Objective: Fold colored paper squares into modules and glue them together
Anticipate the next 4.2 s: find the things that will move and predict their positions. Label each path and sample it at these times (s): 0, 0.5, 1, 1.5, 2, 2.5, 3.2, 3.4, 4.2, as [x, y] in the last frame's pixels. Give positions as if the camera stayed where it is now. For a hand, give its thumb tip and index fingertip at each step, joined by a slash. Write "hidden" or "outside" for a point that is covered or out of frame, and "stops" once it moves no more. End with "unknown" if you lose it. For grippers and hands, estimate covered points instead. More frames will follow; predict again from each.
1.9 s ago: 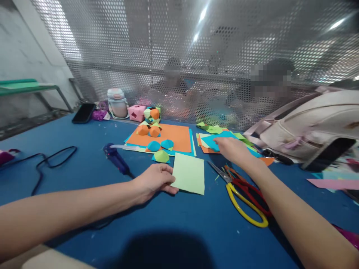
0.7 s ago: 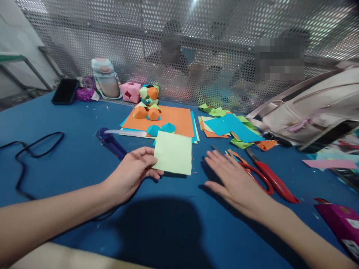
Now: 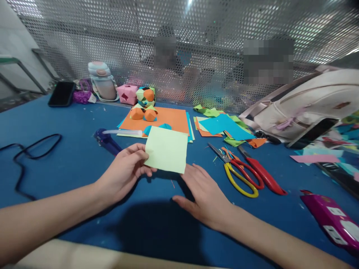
light green paper square: [167, 149] [168, 138] [178, 173] [180, 187] [178, 189] [172, 191] stops
left hand: [152, 156]/[150, 151] [150, 154]/[147, 148] [164, 178]/[162, 173] [164, 178]/[168, 178] [158, 174]/[164, 175] [154, 170]/[161, 172] stops
right hand: [172, 196]/[170, 167] [206, 178]/[208, 159] [207, 159]/[201, 150] [190, 175]/[191, 172] [192, 178]/[188, 181] [193, 194]/[175, 189] [188, 198]/[173, 196] stops

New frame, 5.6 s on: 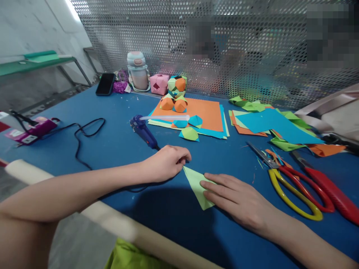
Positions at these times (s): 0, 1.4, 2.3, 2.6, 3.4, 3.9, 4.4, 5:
light green paper square: [200, 187] [202, 188] [203, 188] [203, 188] [211, 190] [204, 189] [209, 186] [206, 185]
left hand: [181, 162]/[191, 164] [186, 170]/[195, 174] [201, 196]/[191, 189] [205, 202]/[195, 187] [198, 202]/[190, 189] [201, 203]/[192, 189] [203, 202]/[191, 190] [204, 203]/[196, 191]
right hand: [218, 201]/[202, 195] [216, 201]/[202, 196] [216, 201]/[203, 196] [216, 201]/[203, 196] [251, 196]/[230, 181] [205, 242]/[205, 184] outside/[204, 190] [208, 256]/[204, 183]

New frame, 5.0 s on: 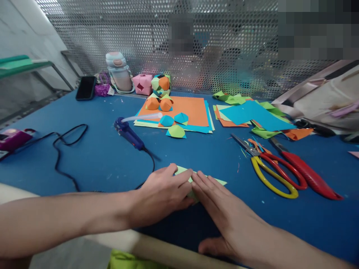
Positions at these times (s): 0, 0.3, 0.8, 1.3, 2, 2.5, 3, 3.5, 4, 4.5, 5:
light green paper square: [194, 181] [192, 182] [196, 183] [197, 185] [200, 181] [197, 183] [203, 189] [202, 194] [198, 197] stops
left hand: [193, 198]/[186, 188] [193, 199]/[188, 180] [190, 201]/[172, 173] [179, 172]/[184, 162] [188, 171]/[186, 170] [180, 172]/[190, 163] [178, 171]/[194, 160] [180, 176]/[198, 166] [174, 174]/[193, 167] [173, 174]/[191, 171] [174, 172]/[180, 180]
right hand: [199, 249]/[191, 179] [197, 241]/[193, 182] [208, 215]/[226, 182] [220, 186]/[206, 170] [209, 182]/[208, 158] [212, 179]/[206, 162] [220, 179]/[218, 185] [215, 182]/[210, 184] [215, 198]/[204, 199] [216, 198]/[205, 202] [214, 200]/[207, 203]

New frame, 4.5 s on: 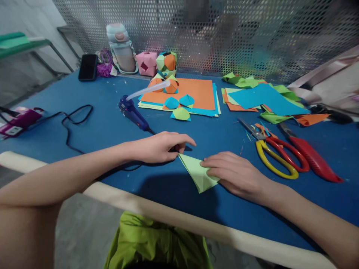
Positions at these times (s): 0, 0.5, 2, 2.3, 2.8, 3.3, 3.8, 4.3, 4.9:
light green paper square: [200, 173] [199, 173] [200, 170] [200, 170] [200, 170] [205, 173] [199, 165] [199, 172] [204, 172]
left hand: [176, 153]/[194, 150] [177, 150]/[182, 159] [195, 195]/[193, 198] [196, 196]/[192, 198] [195, 203]/[192, 202] [201, 224]/[189, 212] [203, 265]/[203, 219] [203, 260]/[193, 216] [205, 261]/[193, 216]
right hand: [216, 175]/[206, 177] [215, 175]/[207, 178] [214, 181]/[204, 179] [213, 188]/[207, 188] [216, 189]/[206, 188] [244, 172]/[228, 169] [194, 225]/[176, 166] [196, 194]/[182, 150] [234, 216]/[219, 168]

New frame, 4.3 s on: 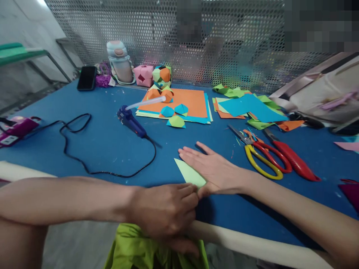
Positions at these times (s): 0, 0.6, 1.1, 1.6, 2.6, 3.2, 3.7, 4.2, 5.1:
light green paper square: [195, 176] [199, 176] [196, 181] [198, 176] [194, 174] [213, 209] [202, 222] [212, 194] [197, 157]
left hand: [201, 260]/[191, 219] [202, 261]/[190, 219] outside/[189, 223] [204, 259]/[188, 220] [191, 178]/[185, 159] [191, 196]/[193, 201] [188, 214]/[192, 222] [191, 187]/[189, 195] [190, 157]/[195, 153]
right hand: [193, 197]/[179, 156] [229, 218]/[213, 172] [197, 211]/[178, 170] [231, 220]/[214, 174] [211, 194]/[200, 181] [223, 141]/[213, 141] [220, 124]/[226, 120] [209, 125]/[214, 122] [220, 148]/[220, 123]

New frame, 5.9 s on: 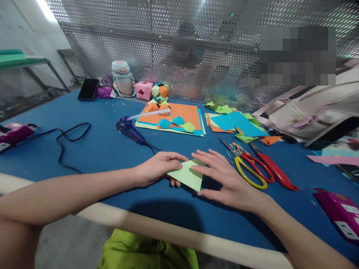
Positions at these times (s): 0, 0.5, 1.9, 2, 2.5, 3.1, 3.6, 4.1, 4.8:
light green paper square: [189, 174] [195, 166] [188, 168] [190, 169] [194, 173] [197, 181] [199, 182] [196, 186] [194, 182]
left hand: [187, 165]/[190, 163] [191, 167]/[187, 150] [182, 168]/[190, 157] [184, 172]/[192, 159] [177, 171]/[187, 168] [172, 177]/[180, 179] [184, 184]/[177, 183] [189, 186]/[184, 187] [180, 185]/[171, 186]
right hand: [201, 192]/[190, 168] [208, 166]/[202, 168] [202, 169]/[200, 157] [198, 169]/[196, 164] [204, 167]/[202, 169] [209, 170]/[200, 174] [215, 169]/[207, 171] [201, 178]/[189, 181] [207, 178]/[196, 179]

